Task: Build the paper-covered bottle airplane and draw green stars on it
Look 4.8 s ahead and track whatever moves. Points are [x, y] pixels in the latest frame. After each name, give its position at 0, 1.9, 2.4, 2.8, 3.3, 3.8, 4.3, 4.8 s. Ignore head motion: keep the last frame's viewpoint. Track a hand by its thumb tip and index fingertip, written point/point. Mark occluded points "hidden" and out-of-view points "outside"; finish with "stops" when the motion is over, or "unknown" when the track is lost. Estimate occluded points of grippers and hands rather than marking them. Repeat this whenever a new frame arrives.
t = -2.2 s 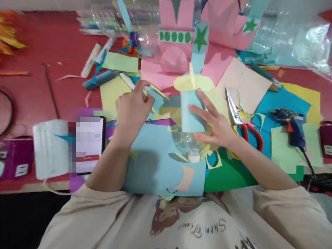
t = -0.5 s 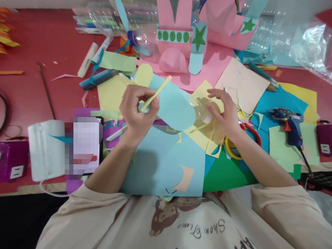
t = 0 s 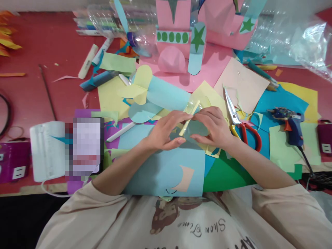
light blue paper wing with yellow tab: [189, 127] [182, 127] [187, 131] [188, 130] [189, 127] [187, 123] stops
dark blue hot glue gun: [290, 122] [290, 122] [275, 123] [257, 124] [223, 126] [213, 117] [215, 123] [214, 126]
left hand: [186, 141]/[195, 119] [183, 115]/[184, 116] [189, 125]/[194, 108] [189, 124]/[196, 117] [187, 121]/[195, 111] [183, 120]/[194, 110] [178, 123]/[196, 112] [175, 126]/[196, 111]
right hand: [189, 138]/[190, 122] [269, 126]/[273, 124] unknown

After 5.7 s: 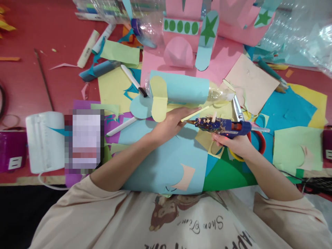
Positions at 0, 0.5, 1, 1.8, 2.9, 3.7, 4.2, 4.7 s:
dark blue hot glue gun: [227, 127] [228, 127] [229, 125] [230, 125] [234, 124] [237, 122] [239, 121] [242, 119]
left hand: [178, 123]/[200, 109] [180, 121]/[201, 109] [185, 119]/[201, 110] [182, 120]/[200, 108] [188, 116]/[200, 107] stops
right hand: [211, 135]/[216, 139] [213, 135]/[219, 139] [214, 133]/[218, 137] [213, 134]/[219, 139] [216, 131]/[222, 138] [217, 131]/[222, 136] [221, 129]/[224, 134] [222, 126]/[226, 131]

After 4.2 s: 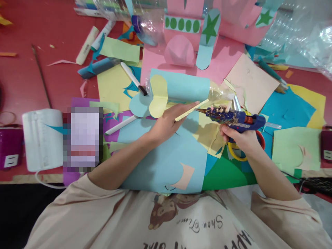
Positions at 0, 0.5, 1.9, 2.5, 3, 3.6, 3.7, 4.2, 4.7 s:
light blue paper wing with yellow tab: [189, 119] [189, 119] [188, 119] [188, 119] [187, 119] [189, 124] [190, 124] [191, 136] [190, 136]
dark blue hot glue gun: [239, 120] [242, 119] [247, 115] [249, 114] [249, 114] [249, 111] [252, 108] [308, 107] [297, 120]
left hand: [187, 116]/[199, 103] [187, 115]/[199, 103] [185, 114]/[199, 102] [185, 113]/[198, 101] [185, 113]/[198, 101] [188, 121]/[201, 109] [189, 122]/[201, 113] [196, 124]/[188, 130] [196, 124]/[193, 130]
right hand: [221, 128]/[224, 133] [222, 126]/[226, 131] [227, 120]/[230, 127] [228, 120]/[230, 125] [229, 120]/[232, 124] [230, 118]/[231, 122] [235, 115]/[232, 117] [316, 112]/[307, 117] [285, 107]/[283, 101]

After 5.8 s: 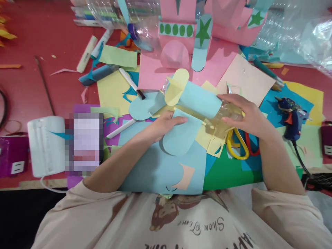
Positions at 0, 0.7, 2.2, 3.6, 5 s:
plastic bottle airplane with blue paper wrap and yellow tail: [201, 102] [200, 104] [197, 104] [197, 105] [195, 105]
right hand: [222, 118]/[216, 97] [220, 120]/[214, 99] [218, 121]/[213, 102] [217, 122]/[212, 105] [214, 124]/[208, 104]

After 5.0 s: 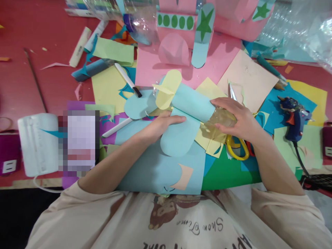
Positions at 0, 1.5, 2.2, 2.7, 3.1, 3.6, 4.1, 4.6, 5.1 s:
left hand: [188, 118]/[187, 122] [188, 119]/[188, 119] [189, 121]/[192, 120] [188, 121]/[189, 123] [188, 122]/[190, 123] [188, 121]/[190, 123] [188, 121]/[190, 121] [188, 121]/[191, 118] [181, 109]/[182, 118]

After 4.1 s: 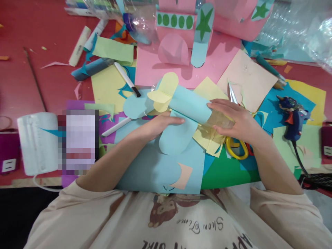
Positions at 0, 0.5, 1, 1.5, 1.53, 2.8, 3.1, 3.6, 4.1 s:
plastic bottle airplane with blue paper wrap and yellow tail: [193, 106] [193, 106] [197, 98] [204, 88] [204, 88] [180, 79] [180, 77] [170, 68] [161, 56]
light blue paper wing with yellow tab: [178, 133] [178, 134] [178, 125] [179, 106] [180, 107] [136, 73] [149, 77] [138, 69] [131, 68]
light blue paper wing with yellow tab: [140, 105] [140, 105] [140, 105] [156, 98] [157, 100] [177, 139] [183, 134] [225, 98] [195, 146]
left hand: [187, 120]/[189, 121] [188, 120]/[191, 118] [180, 108]/[181, 118] [154, 97]/[165, 91] [155, 96]/[164, 91] [185, 118]/[185, 116] [186, 120]/[187, 116] [176, 112]/[186, 112] [201, 135]/[204, 124]
right hand: [213, 126]/[205, 106] [213, 126]/[205, 106] [215, 121]/[211, 98] [216, 114]/[224, 97] [217, 114]/[225, 98] [188, 108]/[191, 123] [200, 116]/[198, 118] [246, 88]/[246, 93] [210, 124]/[207, 125]

